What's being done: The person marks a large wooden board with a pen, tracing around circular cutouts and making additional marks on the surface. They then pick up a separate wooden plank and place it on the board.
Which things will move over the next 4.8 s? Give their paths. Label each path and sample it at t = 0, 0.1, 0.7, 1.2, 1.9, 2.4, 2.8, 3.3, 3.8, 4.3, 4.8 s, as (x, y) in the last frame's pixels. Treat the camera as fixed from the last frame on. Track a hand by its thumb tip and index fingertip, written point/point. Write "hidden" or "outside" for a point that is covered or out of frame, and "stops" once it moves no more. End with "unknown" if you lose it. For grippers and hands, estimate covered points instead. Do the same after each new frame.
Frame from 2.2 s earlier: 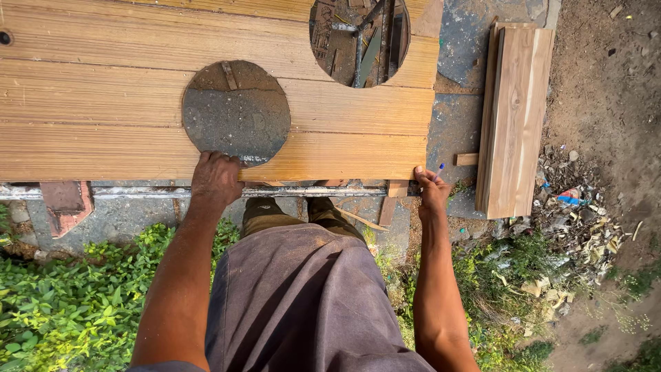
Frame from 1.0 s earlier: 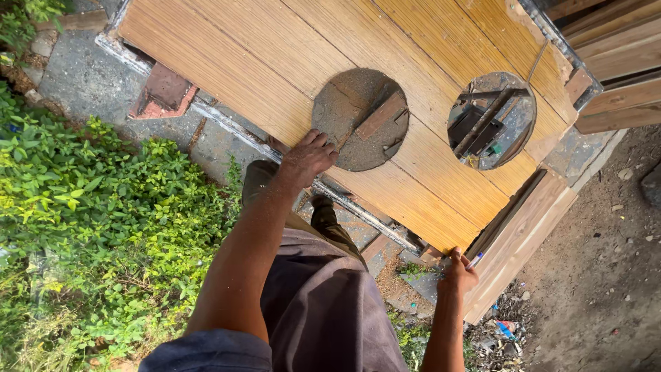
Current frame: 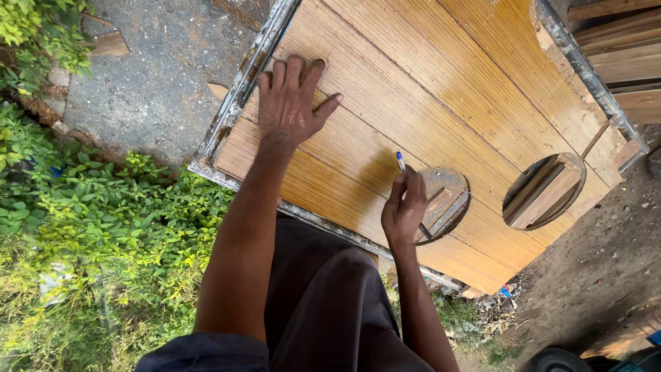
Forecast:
blue and white ballpoint pen: (402, 165) (389, 135) (382, 113) (383, 116) (374, 118) (429, 209) (463, 285) (497, 316) (461, 277) (469, 270) (465, 268)
left hand: (339, 96)/(315, 62) (337, 99)/(313, 64) (297, 76)/(291, 66) (279, 82)/(289, 68) (278, 78)/(278, 78) (290, 208)/(269, 159) (295, 219)/(266, 161) (318, 213)/(259, 162) (337, 219)/(277, 163) stops
right hand: (402, 173)/(404, 164) (393, 145)/(393, 134) (388, 120)/(388, 113) (392, 120)/(391, 112) (382, 130)/(384, 120) (426, 207)/(417, 222) (457, 280)/(443, 286) (493, 298)/(479, 311) (443, 271)/(442, 283) (446, 266)/(450, 277) (439, 265)/(445, 275)

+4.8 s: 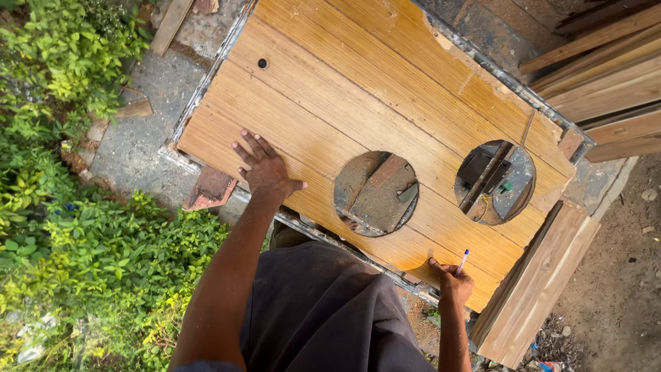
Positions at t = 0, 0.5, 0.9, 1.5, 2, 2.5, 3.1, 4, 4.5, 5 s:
blue and white ballpoint pen: (462, 262) (457, 260) (452, 259) (461, 255) (461, 255) (457, 257) (459, 258) (462, 260) (456, 258) (451, 254)
left hand: (308, 188)/(257, 136) (305, 191)/(251, 139) (300, 188)/(247, 136) (297, 195)/(247, 150) (294, 196)/(249, 155) (294, 197)/(240, 147) (290, 190)/(239, 137) (292, 193)/(239, 143) (294, 188)/(239, 136) (294, 184)/(247, 133)

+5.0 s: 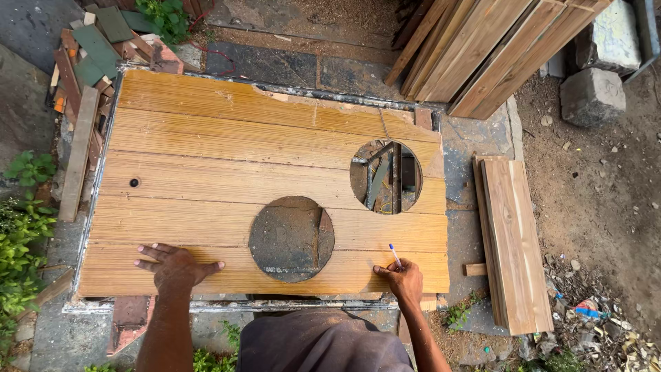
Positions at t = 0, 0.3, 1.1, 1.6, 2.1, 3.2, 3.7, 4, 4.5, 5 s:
left hand: (223, 270)/(160, 247) (225, 268)/(160, 246) (224, 268)/(162, 247) (224, 269)/(160, 245) (224, 272)/(169, 250) (224, 274)/(165, 254) (225, 277)/(160, 255) (227, 276)/(159, 256) (227, 279)/(159, 260) (230, 282)/(168, 263)

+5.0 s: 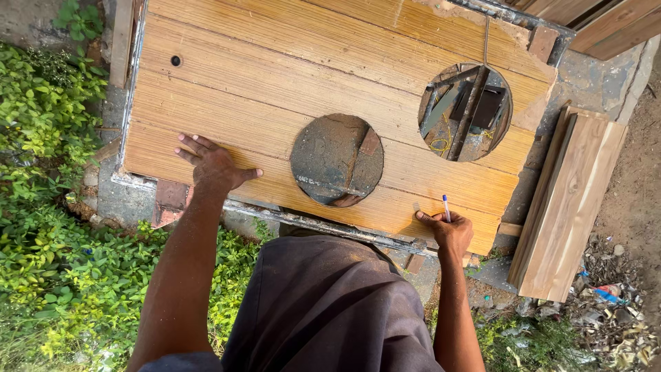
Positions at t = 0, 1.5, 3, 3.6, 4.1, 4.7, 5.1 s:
blue and white ballpoint pen: (447, 209) (456, 205) (284, 103) (252, 113) (343, 170) (369, 230) (363, 221)
left hand: (260, 176)/(201, 138) (269, 157)/(208, 124) (225, 125)/(218, 125) (225, 124)/(219, 122) (235, 124)/(230, 124) (219, 126)/(216, 120) (228, 133)/(229, 122)
right hand: (418, 214)/(434, 223) (429, 210)/(442, 218) (276, 92)/(274, 105) (237, 108)/(244, 104) (334, 162)/(341, 156) (347, 221)/(376, 215) (344, 213)/(360, 214)

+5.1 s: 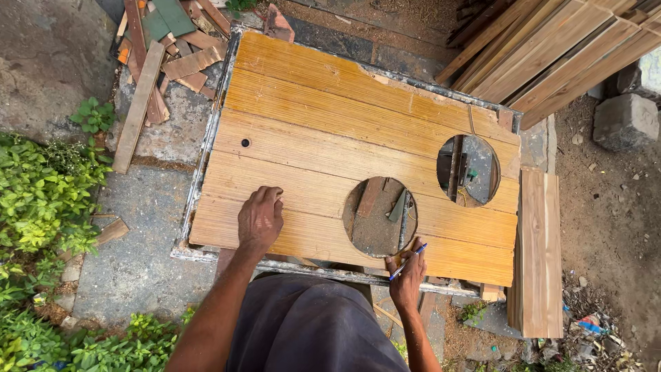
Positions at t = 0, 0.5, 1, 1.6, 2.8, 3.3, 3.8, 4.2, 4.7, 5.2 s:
blue and white ballpoint pen: (407, 262) (394, 243) (377, 243) (377, 243) (374, 241) (374, 241) (373, 242) (373, 238) stops
left hand: (280, 203)/(278, 193) (285, 241)/(263, 185) (286, 243)/(263, 185) (285, 241)/(262, 184) (283, 239)/(261, 182) (283, 240)/(260, 182) (282, 239)/(259, 181) stops
right hand: (388, 259)/(402, 257) (380, 240)/(389, 239) (369, 233)/(375, 241) (369, 233)/(372, 240) (367, 231)/(370, 238) (367, 230)/(370, 238) (367, 230)/(369, 238) (366, 229)/(369, 237) (367, 228)/(372, 227) (363, 230)/(368, 233)

